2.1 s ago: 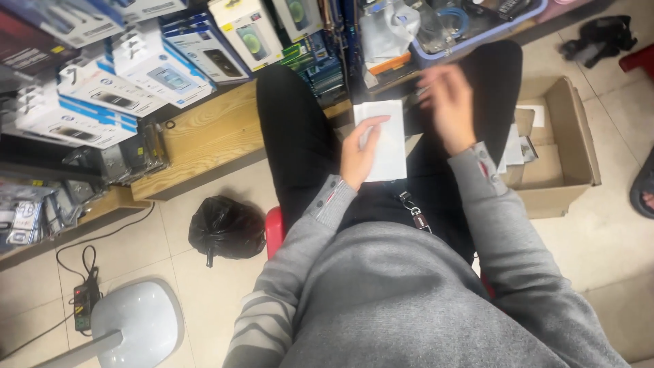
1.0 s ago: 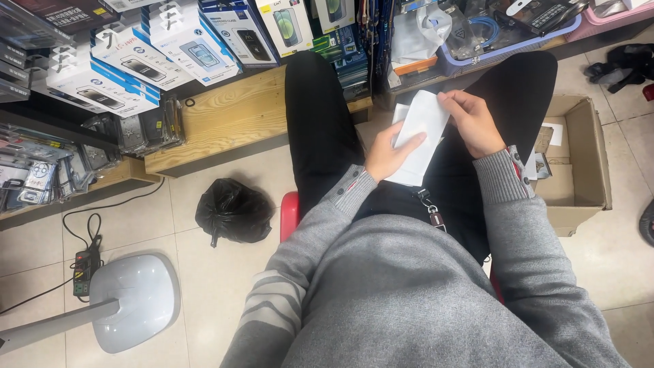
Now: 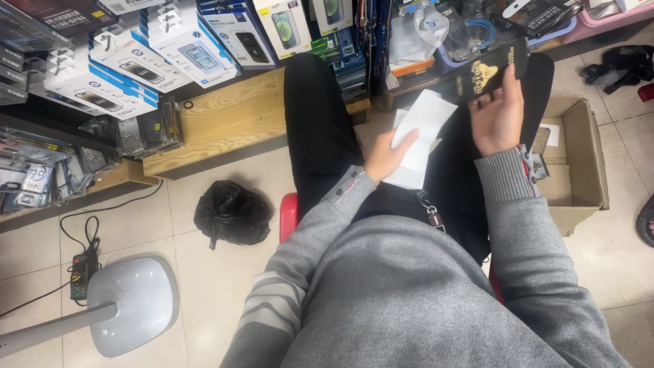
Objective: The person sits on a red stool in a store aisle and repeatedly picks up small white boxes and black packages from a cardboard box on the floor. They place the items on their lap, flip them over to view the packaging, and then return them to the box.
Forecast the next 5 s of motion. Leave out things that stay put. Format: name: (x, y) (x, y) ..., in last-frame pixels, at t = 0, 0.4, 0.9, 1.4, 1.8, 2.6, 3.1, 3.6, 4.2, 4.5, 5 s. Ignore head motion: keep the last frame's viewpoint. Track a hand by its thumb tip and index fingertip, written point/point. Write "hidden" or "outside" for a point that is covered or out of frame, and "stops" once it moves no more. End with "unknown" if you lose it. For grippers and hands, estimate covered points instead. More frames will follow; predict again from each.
white paper sleeve: (423, 131) (413, 127) (409, 125) (405, 133) (409, 125) (406, 130) (407, 129) (405, 129) (399, 125) (405, 128) (398, 124)
black screen protector with gold print: (482, 74) (447, 96) (436, 100) (427, 93) (438, 100) (425, 89) (435, 96) (428, 92) (419, 84) (431, 92) (418, 87)
left hand: (415, 133)/(418, 141) (413, 125)/(401, 147) (418, 132)/(422, 136) (417, 122)/(413, 138) (423, 126)/(417, 143) (411, 123)/(410, 139) (418, 125)/(412, 141) (410, 128)/(414, 131) (408, 116)/(408, 127) (416, 123)/(414, 136) (409, 118)/(409, 131)
right hand: (510, 67)/(499, 67) (466, 80)/(456, 76) (447, 88)/(451, 58) (415, 119)/(403, 103) (449, 86)/(438, 71) (410, 121)/(394, 113) (456, 85)/(437, 75) (435, 99)/(429, 71) (427, 109)/(407, 112) (464, 81)/(451, 63) (422, 110)/(417, 86)

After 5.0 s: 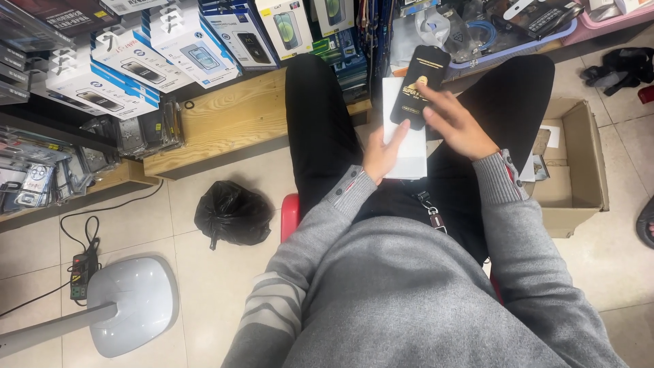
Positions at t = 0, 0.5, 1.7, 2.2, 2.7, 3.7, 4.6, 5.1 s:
black screen protector with gold print: (420, 88) (407, 81) (421, 88) (428, 90) (438, 101) (439, 101) (428, 91) (433, 95)
left hand: (411, 118)/(412, 132) (400, 113)/(401, 122) (409, 118)/(409, 131) (413, 120)/(412, 134) (415, 131)/(415, 145) (419, 129)/(414, 143) (413, 119)/(412, 132) (417, 123)/(414, 137)
right hand: (425, 111)/(419, 86) (412, 135)/(399, 114) (415, 121)/(410, 90) (428, 108)/(413, 97) (448, 89)/(459, 55) (455, 86)/(442, 68) (429, 111)/(413, 111) (460, 82)/(466, 52)

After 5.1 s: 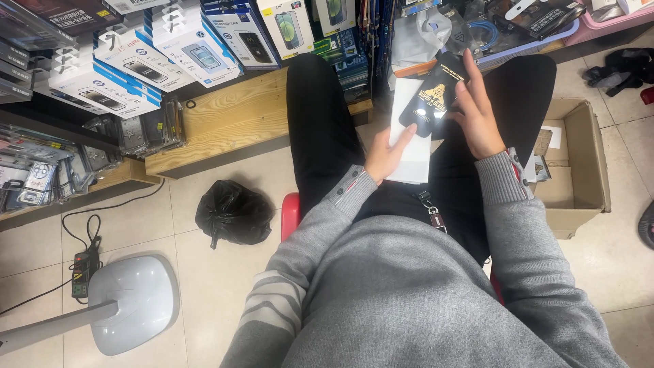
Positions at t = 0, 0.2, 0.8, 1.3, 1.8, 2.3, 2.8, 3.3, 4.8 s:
white paper sleeve: (408, 127) (404, 126) (395, 120) (406, 126) (397, 123) (399, 124) (408, 128) stops
black screen protector with gold print: (434, 95) (429, 92) (412, 84) (430, 92) (415, 86) (418, 87) (434, 98) (427, 93) (437, 98)
left hand: (418, 123)/(415, 136) (409, 125)/(412, 126) (401, 113)/(402, 123) (410, 126)/(415, 127) (405, 113)/(406, 126) (407, 114)/(407, 126) (413, 128)/(418, 126) (414, 121)/(414, 134) (417, 124)/(415, 136)
right hand: (461, 81)/(468, 51) (442, 94)/(451, 59) (419, 123)/(405, 116) (463, 82)/(456, 61) (422, 113)/(416, 86) (429, 110)/(415, 111) (452, 86)/(457, 58) (415, 127)/(399, 117) (430, 104)/(415, 104)

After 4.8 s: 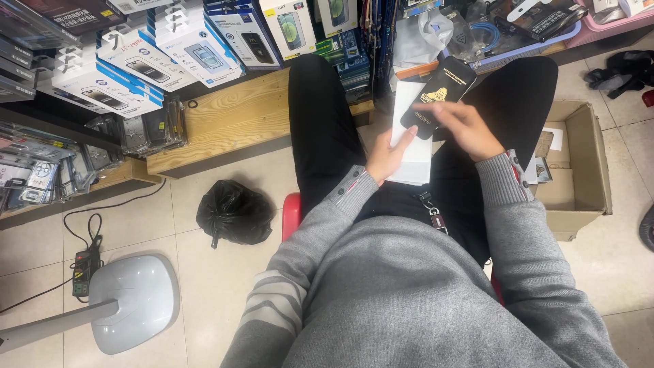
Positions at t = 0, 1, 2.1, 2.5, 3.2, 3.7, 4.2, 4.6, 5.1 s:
white paper sleeve: (409, 127) (415, 131) (420, 150) (420, 150) (422, 157) (421, 157) (420, 157) (418, 156) (416, 152)
black screen protector with gold print: (438, 98) (448, 100) (478, 74) (464, 82) (443, 104) (440, 108) (434, 114) (428, 110) hidden
stack of white paper sleeves: (412, 172) (411, 172) (398, 153) (398, 153) (404, 135) (403, 136) (401, 134) (400, 134) (397, 129)
left hand: (418, 124)/(416, 137) (408, 117)/(412, 121) (419, 127)/(421, 132) (419, 128)/(421, 133) (426, 132)/(427, 135) (421, 135)/(427, 134) (423, 129)/(423, 130) (422, 129)/(422, 129) (417, 125)/(417, 126)
right hand: (431, 104)/(416, 104) (444, 89)/(440, 91) (484, 75)/(480, 77) (470, 79)/(463, 81) (445, 93)/(447, 77) (449, 96)/(458, 71) (449, 96)/(446, 82) (440, 99)/(436, 90) (430, 111)/(423, 112)

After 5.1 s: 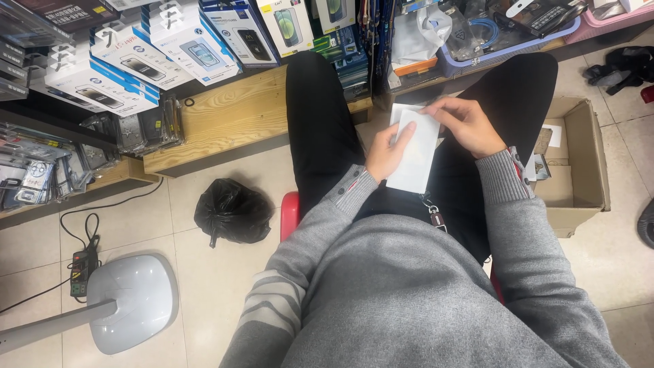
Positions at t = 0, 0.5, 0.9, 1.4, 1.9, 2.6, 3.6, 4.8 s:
white paper sleeve: (415, 150) (433, 122) (476, 89) (630, 148) (522, 193) hidden hidden hidden
stack of white paper sleeves: (396, 128) (407, 142) (423, 122) (369, 75) (349, 38) (348, 46) stops
loose pile of white sleeves: hidden (535, 153) (535, 153) (535, 153) (535, 153) (535, 153) (520, 165) (509, 169)
left hand: (416, 123)/(416, 124) (429, 118)/(421, 115) (426, 100)/(429, 105) (367, 69)/(371, 72) (356, 37)/(349, 29) (355, 45)/(347, 36) (362, 48)/(354, 36) (357, 47)/(351, 45)
right hand: (429, 110)/(423, 110) (445, 93)/(445, 86) (492, 75)/(484, 69) (646, 152)/(645, 160) (527, 193)/(523, 198) (519, 190)/(530, 197) (505, 191)/(513, 193) (513, 186)/(526, 187)

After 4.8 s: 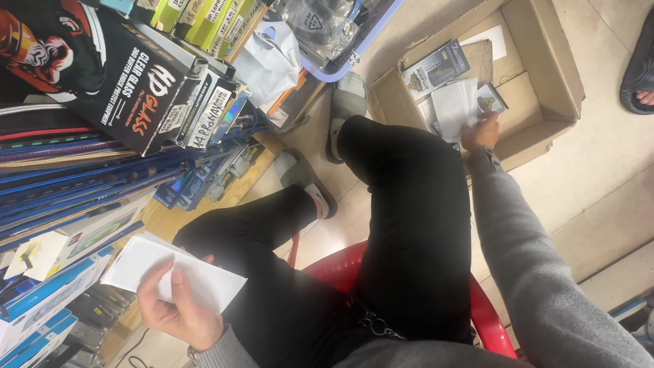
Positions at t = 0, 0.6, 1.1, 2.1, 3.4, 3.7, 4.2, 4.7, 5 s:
stack of white paper sleeves: (175, 276) (176, 297) (233, 367) (300, 341) (319, 322) (317, 327) (315, 319) (314, 306) (322, 320)
white paper sleeve: hidden hidden hidden (302, 327) (317, 293) (314, 301) (312, 290) (289, 279) (309, 294)
black screen protector with gold print: hidden hidden hidden hidden (297, 256) (295, 265) (294, 286) (329, 288) (306, 245)
left hand: (180, 271)/(172, 264) (179, 292)/(177, 284) (223, 364)/(227, 339) (297, 341)/(278, 313) (328, 323)/(313, 281) (320, 323)/(312, 282) (313, 311)/(304, 271) (287, 299)/(280, 258) (302, 309)/(306, 271)
right hand: (467, 125)/(481, 117) (469, 123)/(476, 119) (501, 105)/(496, 93) (297, 302)/(286, 276) (311, 252)/(305, 253) (305, 267)/(300, 261) (294, 289)/(292, 283) (353, 292)/(344, 277) (311, 235)/(314, 233)

